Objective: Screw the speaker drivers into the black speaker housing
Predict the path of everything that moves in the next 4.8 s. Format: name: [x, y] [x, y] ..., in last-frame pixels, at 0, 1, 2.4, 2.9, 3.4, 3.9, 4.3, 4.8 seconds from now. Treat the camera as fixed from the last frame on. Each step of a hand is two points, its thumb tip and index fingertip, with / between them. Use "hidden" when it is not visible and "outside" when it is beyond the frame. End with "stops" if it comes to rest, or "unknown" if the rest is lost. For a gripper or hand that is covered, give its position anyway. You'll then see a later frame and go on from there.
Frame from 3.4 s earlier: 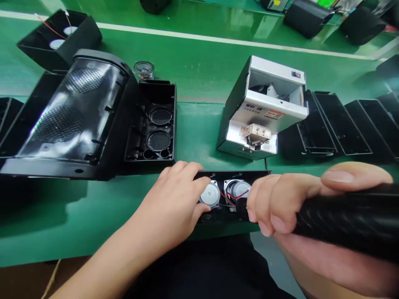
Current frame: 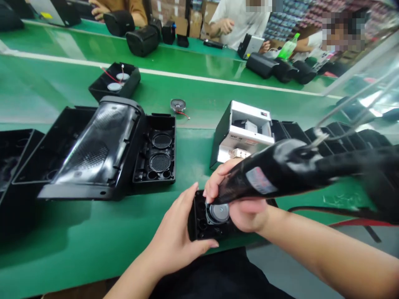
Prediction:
black electric screwdriver: [268, 173] [296, 220] [376, 121] [348, 101] [354, 103] [292, 263] [264, 248] [263, 297]
black speaker housing with two drivers: [229, 216] [228, 214] [244, 214] [243, 207] [248, 213] [225, 225] [220, 221] [225, 225]
left hand: [215, 242]/[198, 185] [215, 246]/[197, 185] [220, 212]/[218, 220] [212, 209]/[215, 212] [210, 213]/[210, 219] [190, 239]/[187, 201] [213, 249]/[195, 189] [213, 250]/[198, 194]
right hand: [255, 219]/[221, 176] [342, 212]/[299, 183] unknown

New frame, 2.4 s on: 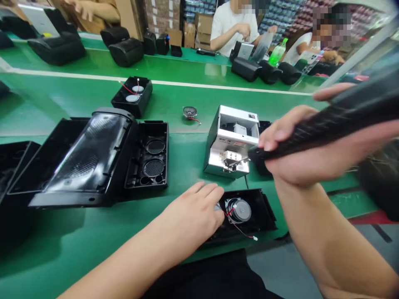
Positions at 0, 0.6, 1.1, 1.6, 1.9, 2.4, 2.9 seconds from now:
black electric screwdriver: [330, 121] [308, 105] [314, 105] [255, 260] [239, 248] [232, 296] [283, 271]
black speaker housing with two drivers: [229, 216] [230, 210] [232, 215] [202, 227] [206, 225] [211, 228] [219, 268]
left hand: [211, 216]/[209, 224] [205, 213]/[207, 216] [201, 217]/[202, 224] [181, 244]/[179, 206] [207, 255]/[188, 194] [207, 256]/[191, 198] [190, 242]/[187, 200]

